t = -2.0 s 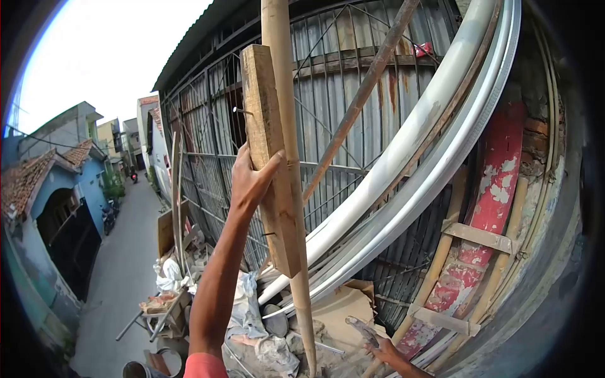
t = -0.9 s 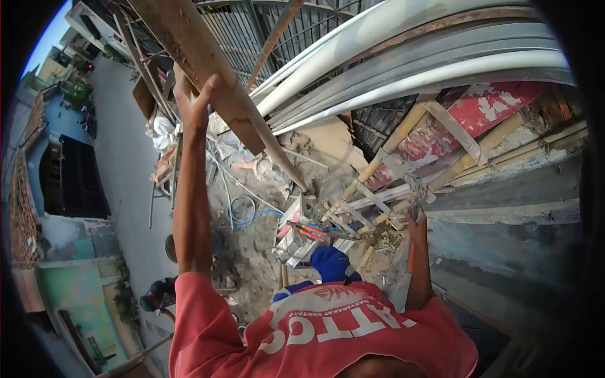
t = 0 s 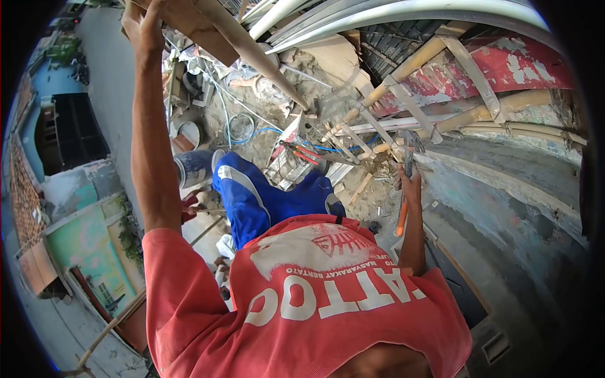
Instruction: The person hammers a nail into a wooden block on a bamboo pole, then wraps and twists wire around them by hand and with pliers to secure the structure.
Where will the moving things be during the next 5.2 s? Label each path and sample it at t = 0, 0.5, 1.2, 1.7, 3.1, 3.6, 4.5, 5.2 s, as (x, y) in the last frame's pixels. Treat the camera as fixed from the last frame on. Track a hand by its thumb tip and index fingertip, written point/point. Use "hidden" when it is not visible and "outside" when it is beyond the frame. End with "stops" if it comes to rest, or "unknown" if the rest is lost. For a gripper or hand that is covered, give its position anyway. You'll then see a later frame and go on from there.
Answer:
wooden block with nails: (192, 24) (177, 12) outside hidden hidden hidden hidden hidden
claw hammer with orange grip: (408, 170) (409, 200) (402, 178) hidden hidden hidden hidden hidden
right hand: (399, 165)/(400, 167) (400, 199)/(402, 198) (391, 174)/(398, 173) unknown

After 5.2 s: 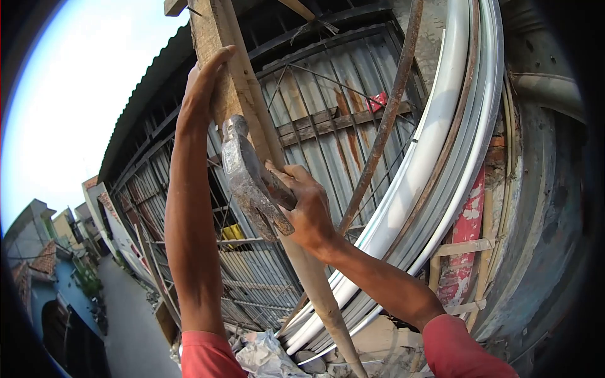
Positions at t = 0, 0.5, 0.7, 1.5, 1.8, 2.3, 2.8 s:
wooden block with nails: (232, 94) (230, 89) (232, 85) (239, 111) (239, 113) (237, 96) (237, 98)
claw hammer with orange grip: (271, 189) (264, 188) (266, 185) (391, 294) (407, 330) (430, 267) outside
right hand: (273, 196)/(270, 162) (275, 198)/(270, 161) (272, 196)/(271, 161) (376, 297)/(379, 299) (394, 337)/(403, 331) (423, 296)/(427, 290) outside

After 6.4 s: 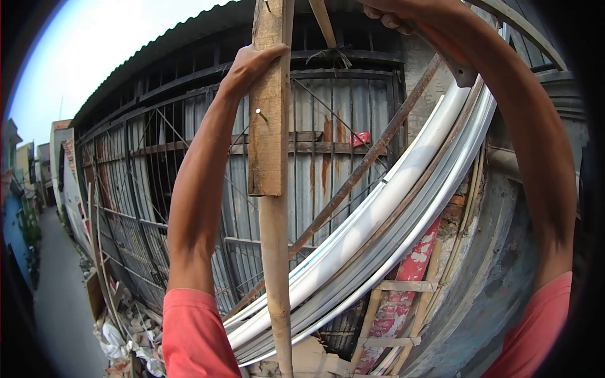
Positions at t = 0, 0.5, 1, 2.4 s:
wooden block with nails: (269, 90) (269, 91) hidden (271, 118)
claw hammer with orange grip: (430, 40) (422, 59) hidden (314, 158)

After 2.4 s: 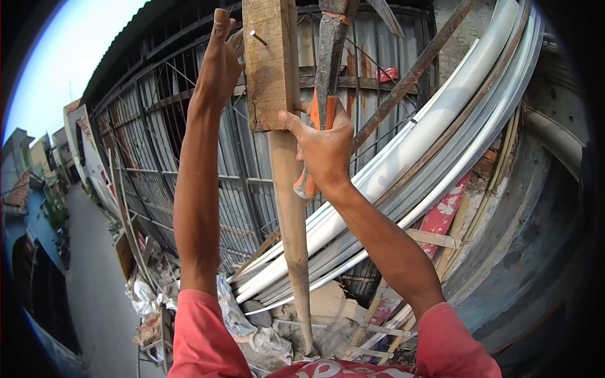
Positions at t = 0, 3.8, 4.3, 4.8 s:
wooden block with nails: (270, 43) (271, 17) stops
claw hammer with orange grip: (326, 85) outside outside outside
left hand: (228, 22)/(245, 21) outside/(279, 4) outside/(278, 8) unknown

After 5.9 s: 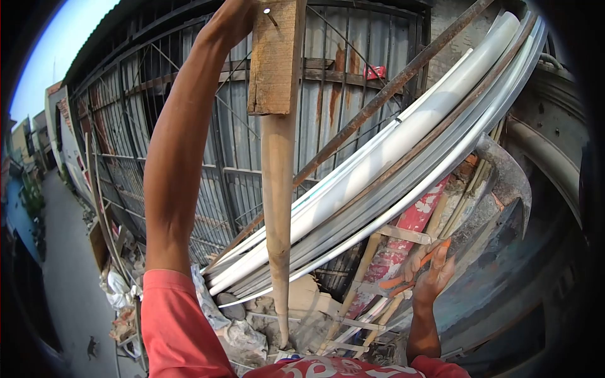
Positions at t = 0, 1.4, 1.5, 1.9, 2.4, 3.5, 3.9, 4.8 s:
wooden block with nails: (277, 43) (275, 28) (275, 22) (277, 33) (279, 41) (278, 42) (276, 36) (280, 30)
claw hammer with orange grip: (454, 241) (456, 47) (443, 42) (383, 43) (371, 47) (398, 52) (439, 92) hidden
left hand: outside (301, 87)/(282, 64) (299, 84)/(284, 68) (301, 82)/(287, 68) (300, 81)/(287, 69) (299, 92)/(283, 77) (291, 83)/(283, 76) (299, 84)/(285, 72)
right hand: (447, 246)/(434, 248) (432, 83)/(440, 69) (415, 77)/(425, 66) (383, 72)/(407, 67) (360, 74)/(386, 56) (400, 82)/(426, 88) (433, 115)/(429, 117) unknown

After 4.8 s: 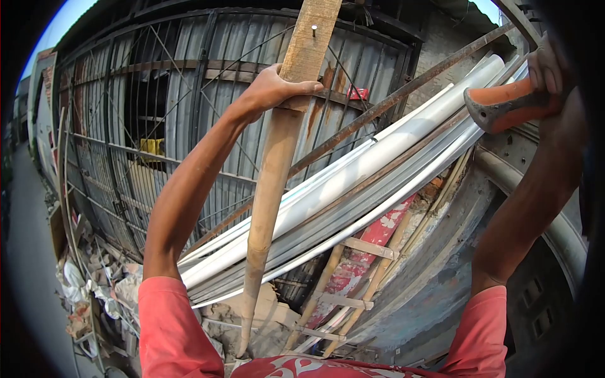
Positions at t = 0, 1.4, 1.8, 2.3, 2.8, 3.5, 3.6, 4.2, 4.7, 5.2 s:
wooden block with nails: (310, 40) (307, 47) (312, 38) (316, 17) (316, 3) (312, 5) (306, 6) (307, 18) stops
claw hammer with orange grip: (529, 97) (402, 86) (519, 83) (415, 234) (356, 286) (348, 287) (348, 284) (450, 65) outside (442, 45)
left hand: (318, 90)/(299, 77) (319, 94)/(300, 73) (320, 94)/(300, 76) (316, 94)/(296, 79) (341, 17)/outside outside outside outside stops

